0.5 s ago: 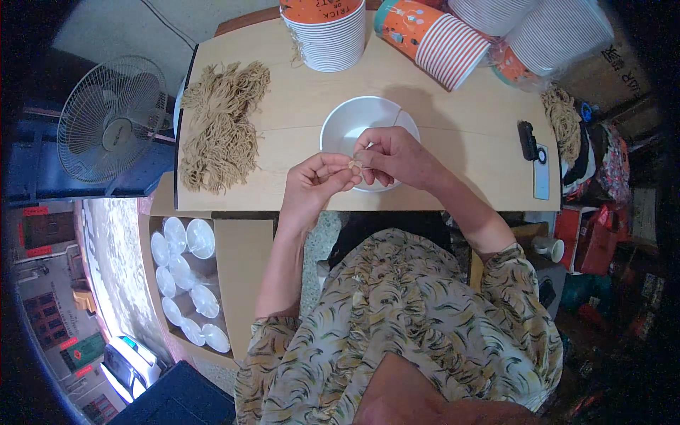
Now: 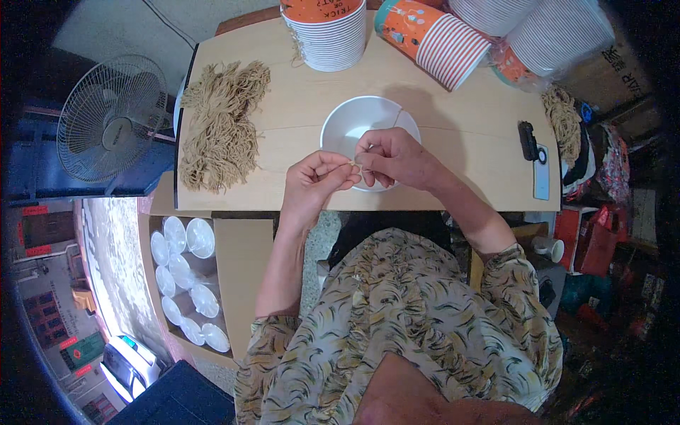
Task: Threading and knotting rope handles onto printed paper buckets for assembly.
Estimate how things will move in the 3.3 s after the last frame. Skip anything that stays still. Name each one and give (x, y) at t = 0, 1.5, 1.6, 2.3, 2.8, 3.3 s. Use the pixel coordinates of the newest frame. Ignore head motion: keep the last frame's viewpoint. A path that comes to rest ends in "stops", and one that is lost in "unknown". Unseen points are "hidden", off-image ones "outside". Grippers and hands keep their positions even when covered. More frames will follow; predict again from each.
short tan rope handle: (357, 167) (355, 162) (355, 162) (360, 158) (356, 152) (361, 160)

